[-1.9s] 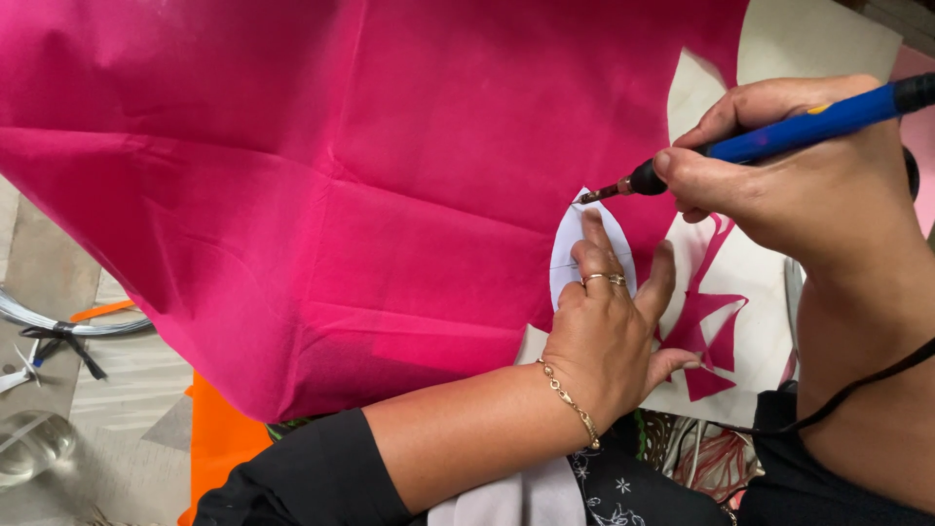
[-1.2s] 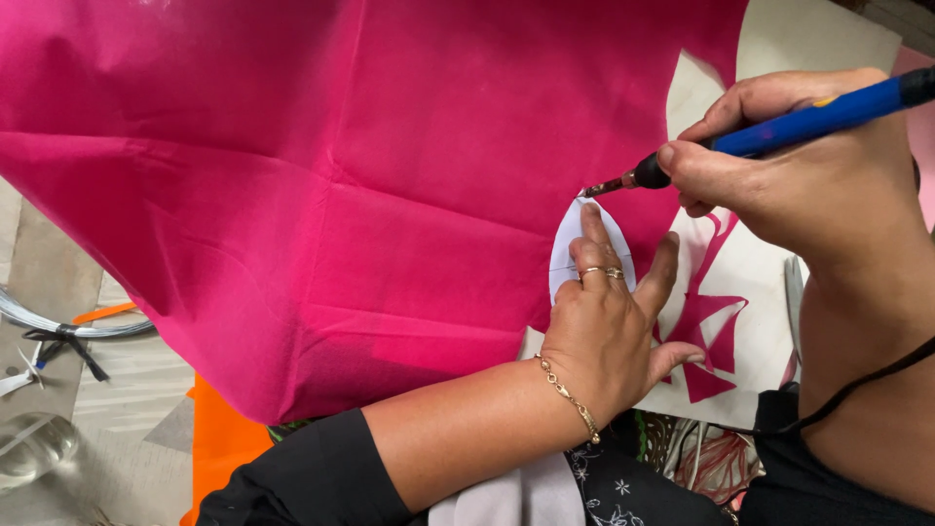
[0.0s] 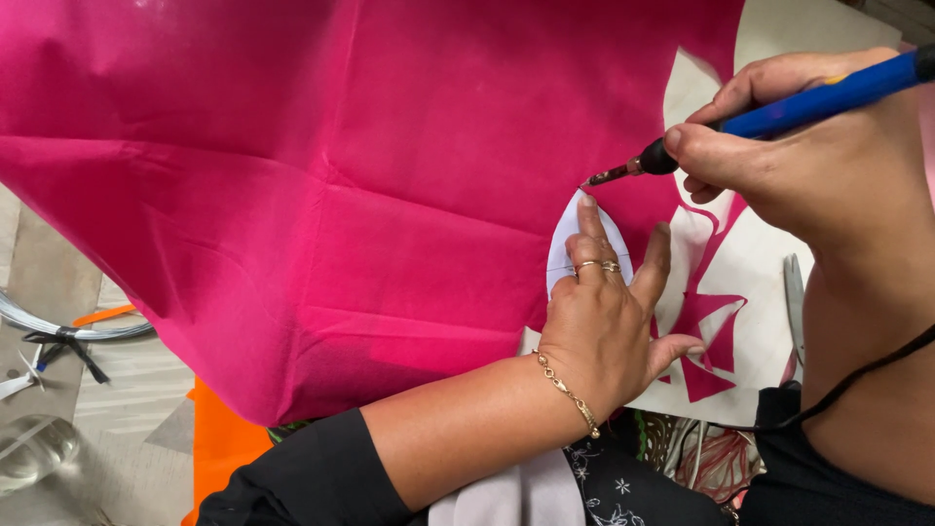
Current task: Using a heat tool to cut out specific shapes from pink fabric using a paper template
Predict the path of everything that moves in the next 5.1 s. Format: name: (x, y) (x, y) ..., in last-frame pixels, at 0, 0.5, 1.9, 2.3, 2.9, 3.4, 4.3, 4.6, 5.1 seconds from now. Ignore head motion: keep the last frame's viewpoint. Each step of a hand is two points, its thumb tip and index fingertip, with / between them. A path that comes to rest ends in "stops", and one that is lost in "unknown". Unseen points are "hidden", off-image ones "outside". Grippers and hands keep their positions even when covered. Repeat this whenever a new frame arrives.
blue soldering iron: (768, 121) (772, 124) (820, 494) (670, 465) (647, 452) (643, 459) (668, 455) (674, 460) (679, 464)
left hand: (705, 349)/(665, 225) (706, 345)/(637, 223) (560, 216)/(584, 230) (587, 203)/(589, 226) (586, 214)/(597, 230) (587, 214)/(597, 232) (583, 238)/(587, 254) (586, 241)/(584, 257) (586, 247)/(585, 263)
right hand: (669, 128)/(688, 134) (671, 128)/(690, 130) (743, 420)/(765, 450) (624, 399)/(656, 422) (604, 385)/(630, 407) (599, 390)/(625, 416) (607, 394)/(638, 418) (610, 401)/(641, 422) (615, 406)/(650, 431)

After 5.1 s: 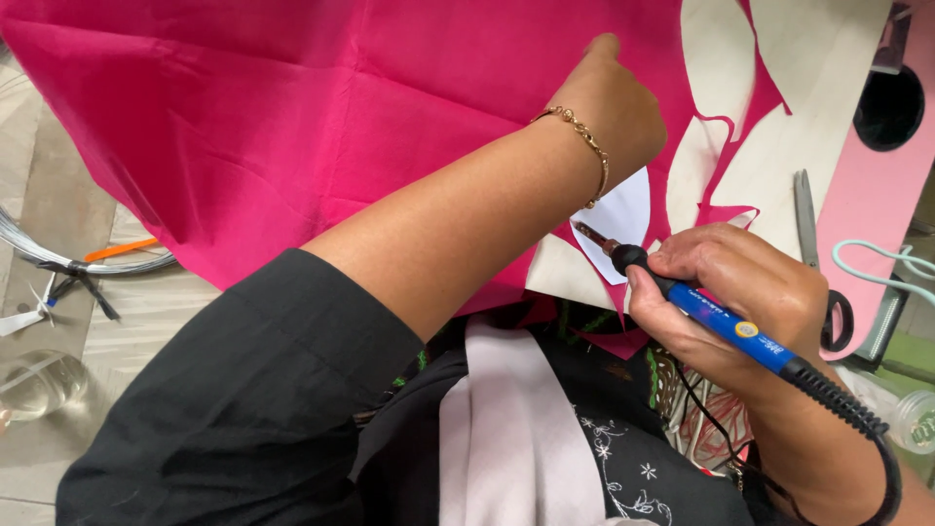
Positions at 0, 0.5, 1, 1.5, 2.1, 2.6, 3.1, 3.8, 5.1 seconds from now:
blue soldering iron: (694, 304) (702, 315) (705, 321) (702, 320) (701, 328) (706, 334) (708, 332) (711, 338) (729, 351)
left hand: (597, 150)/(596, 166) (594, 161)/(594, 167) (590, 165)/(593, 169) (597, 160)/(579, 171) (592, 161)/(578, 168) (587, 165)/(572, 171) (583, 172)/(564, 175) (579, 177)/(560, 173) (574, 176)/(554, 178)
right hand: (631, 260)/(665, 276) (637, 276)/(664, 282) (638, 282)/(668, 289) (636, 283)/(666, 293) (635, 291)/(665, 299) (639, 301)/(670, 305) (640, 300)/(671, 301) (644, 304)/(677, 311) (657, 319)/(691, 318)

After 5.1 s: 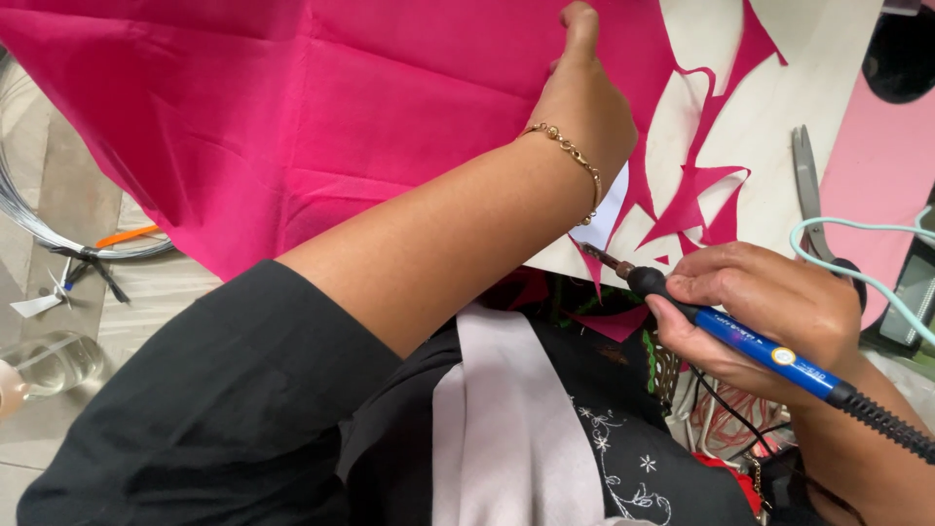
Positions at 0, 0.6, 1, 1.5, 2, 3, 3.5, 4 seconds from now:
blue soldering iron: (720, 327) (720, 333) (722, 332) (724, 337) (733, 343) (701, 352) (698, 346) (700, 344)
left hand: (566, 152)/(545, 155) (573, 165)/(544, 164) (591, 171)/(567, 160) (576, 185)/(558, 163) (572, 187)/(558, 161) (569, 190)/(545, 173) (575, 188)/(547, 172) (578, 190)/(546, 180)
right hand: (645, 296)/(681, 293) (650, 303)/(682, 300) (650, 299)/(683, 299) (652, 309)/(685, 300) (660, 316)/(694, 307) (639, 315)/(670, 315) (636, 308)/(665, 309) (637, 306)/(665, 306)

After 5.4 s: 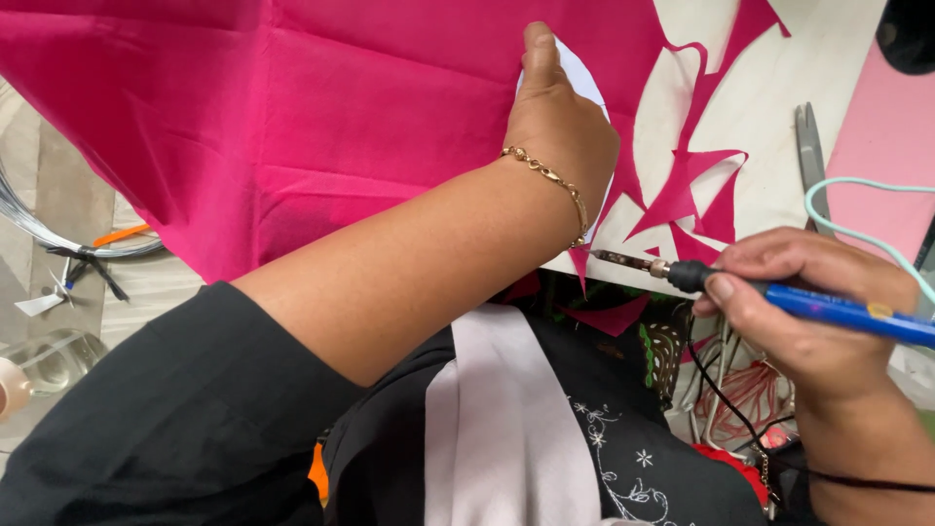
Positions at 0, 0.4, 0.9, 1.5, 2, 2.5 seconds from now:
blue soldering iron: (786, 298) (769, 262) (763, 253) (766, 248) (772, 246) (780, 247)
left hand: (564, 184)/(543, 161) (566, 192)/(548, 164) (571, 204)/(554, 147) (563, 214)/(555, 140) (556, 214)/(549, 140) (551, 208)/(551, 134)
right hand: (702, 272)/(733, 290) (703, 256)/(735, 258) (699, 247)/(734, 251) (700, 244)/(726, 251) (705, 243)/(731, 249) (715, 246)/(743, 245)

